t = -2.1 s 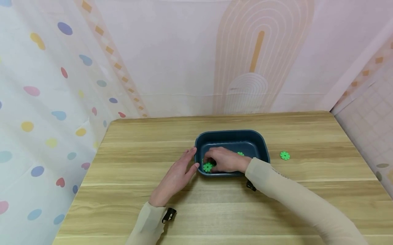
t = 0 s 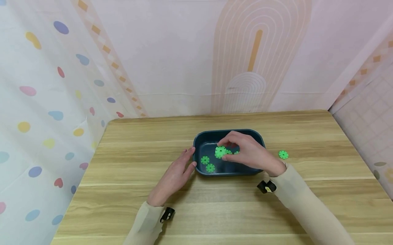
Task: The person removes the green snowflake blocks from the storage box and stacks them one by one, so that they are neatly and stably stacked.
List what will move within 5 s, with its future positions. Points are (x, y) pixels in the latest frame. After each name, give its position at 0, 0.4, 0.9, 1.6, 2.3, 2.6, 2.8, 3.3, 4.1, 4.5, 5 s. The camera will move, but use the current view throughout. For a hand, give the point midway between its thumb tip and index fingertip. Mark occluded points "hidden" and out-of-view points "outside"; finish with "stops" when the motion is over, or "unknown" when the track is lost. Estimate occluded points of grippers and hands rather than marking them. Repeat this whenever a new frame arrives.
green snowflake block: (220, 152) (229, 149) (241, 144) (261, 141) (276, 142) (280, 144) (283, 145) (285, 148) (284, 153) stops
right hand: (211, 152) (220, 150) (232, 145) (249, 141) (265, 142) (270, 143) (272, 145) (274, 148) (274, 154) stops

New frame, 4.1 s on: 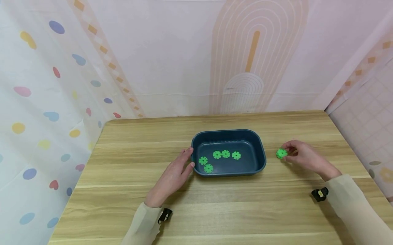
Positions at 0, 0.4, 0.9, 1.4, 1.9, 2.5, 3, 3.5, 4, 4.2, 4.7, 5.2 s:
right hand: (272, 154) (271, 154) (271, 155) (270, 155) (270, 155) (270, 155) (271, 150) (269, 142) (244, 147) (234, 151) (213, 158) (203, 161)

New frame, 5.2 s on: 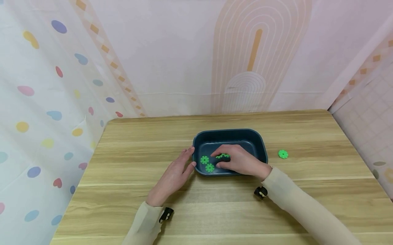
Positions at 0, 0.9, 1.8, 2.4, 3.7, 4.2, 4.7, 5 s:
green snowflake block: (210, 167) (209, 168) (210, 168) (211, 165) (214, 162) (216, 159) (218, 158) (220, 157)
right hand: (205, 160) (199, 166) (200, 167) (200, 165) (204, 162) (206, 160) (208, 158) (210, 158)

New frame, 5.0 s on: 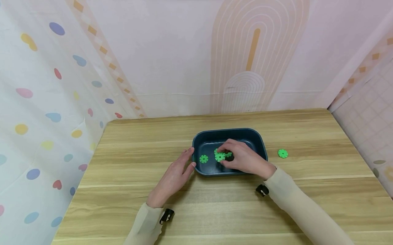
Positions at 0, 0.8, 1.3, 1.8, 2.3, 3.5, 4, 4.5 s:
green snowflake block: (220, 157) (228, 156) (234, 155) (241, 153) (249, 149) (270, 145) (278, 145) (283, 148)
right hand: (210, 158) (218, 157) (224, 156) (230, 153) (239, 150) (259, 146) (267, 146) (272, 148)

